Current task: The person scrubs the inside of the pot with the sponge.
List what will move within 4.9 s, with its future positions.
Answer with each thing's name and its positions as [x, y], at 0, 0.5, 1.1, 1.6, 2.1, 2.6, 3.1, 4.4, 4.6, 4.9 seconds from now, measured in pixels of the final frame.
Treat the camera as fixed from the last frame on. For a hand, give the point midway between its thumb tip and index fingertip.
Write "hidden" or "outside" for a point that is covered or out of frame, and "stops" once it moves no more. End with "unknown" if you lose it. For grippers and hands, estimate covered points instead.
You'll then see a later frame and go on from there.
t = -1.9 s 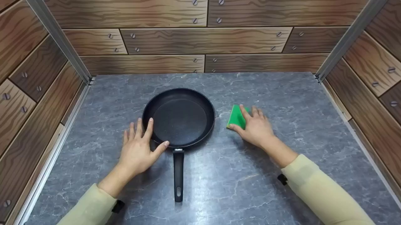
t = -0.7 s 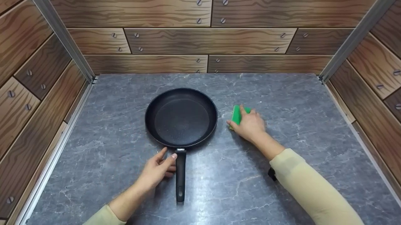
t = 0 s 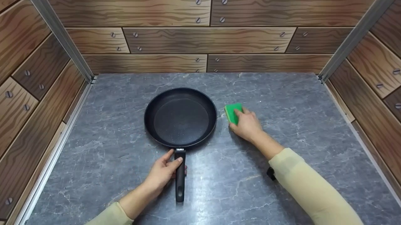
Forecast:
green and yellow sponge: [236, 115] [232, 114] [219, 114] [213, 118] [205, 130] [196, 137] [189, 140] [172, 142] [168, 141] [164, 139]
right hand: [238, 118] [237, 118] [225, 120] [218, 124] [210, 133] [203, 139] [197, 142] [182, 143] [179, 143] [174, 141]

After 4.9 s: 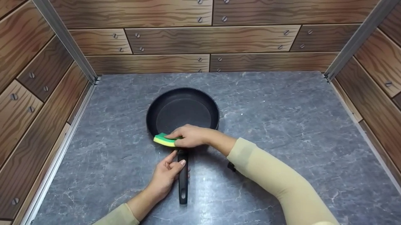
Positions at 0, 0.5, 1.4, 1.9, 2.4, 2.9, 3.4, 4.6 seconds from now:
green and yellow sponge: [167, 140] [164, 137] [159, 129] [158, 124] [159, 120] [161, 114] [164, 108] [177, 99]
right hand: [177, 142] [173, 140] [166, 134] [165, 130] [166, 126] [168, 119] [171, 113] [183, 104]

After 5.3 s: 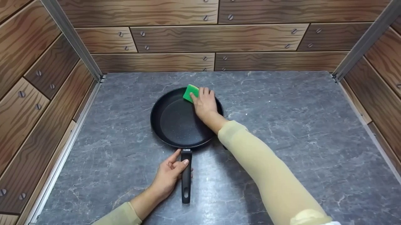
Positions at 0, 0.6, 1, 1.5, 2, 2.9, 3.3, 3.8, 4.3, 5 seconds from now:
green and yellow sponge: [194, 95] [203, 95] [207, 97] [209, 99] [210, 99] [213, 105] [214, 110] [215, 116] [214, 121] [211, 128]
right hand: [199, 100] [209, 100] [213, 102] [216, 104] [215, 108] [218, 114] [220, 118] [221, 123] [221, 127] [218, 134]

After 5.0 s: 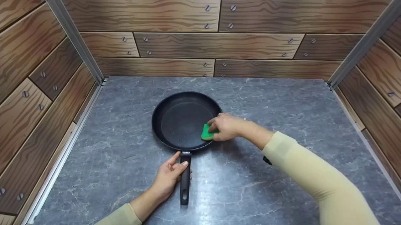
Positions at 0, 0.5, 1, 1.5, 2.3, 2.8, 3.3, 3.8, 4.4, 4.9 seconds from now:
green and yellow sponge: [210, 132] [204, 138] [193, 141] [187, 142] [187, 141] [178, 139] [170, 130] [168, 123] [174, 113] [184, 109]
right hand: [217, 137] [212, 141] [201, 145] [195, 145] [195, 146] [187, 144] [177, 136] [175, 128] [180, 120] [189, 115]

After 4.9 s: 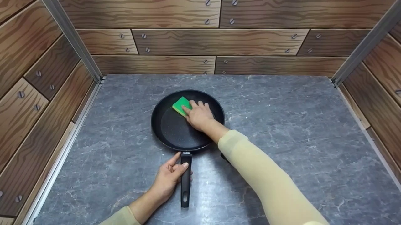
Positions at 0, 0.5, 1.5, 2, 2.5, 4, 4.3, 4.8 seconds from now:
green and yellow sponge: [184, 108] [193, 107] [202, 113] [201, 120] [197, 127] [174, 131] [172, 126] [178, 117]
right hand: [189, 114] [198, 114] [209, 119] [207, 127] [203, 136] [181, 137] [179, 133] [185, 124]

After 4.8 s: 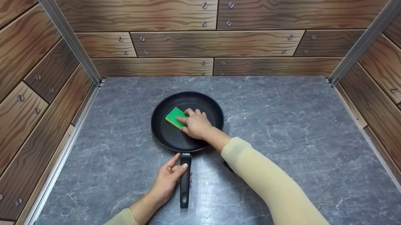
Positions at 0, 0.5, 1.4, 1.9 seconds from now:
green and yellow sponge: [177, 118] [185, 115] [199, 114] [203, 111]
right hand: [184, 126] [192, 121] [206, 122] [211, 118]

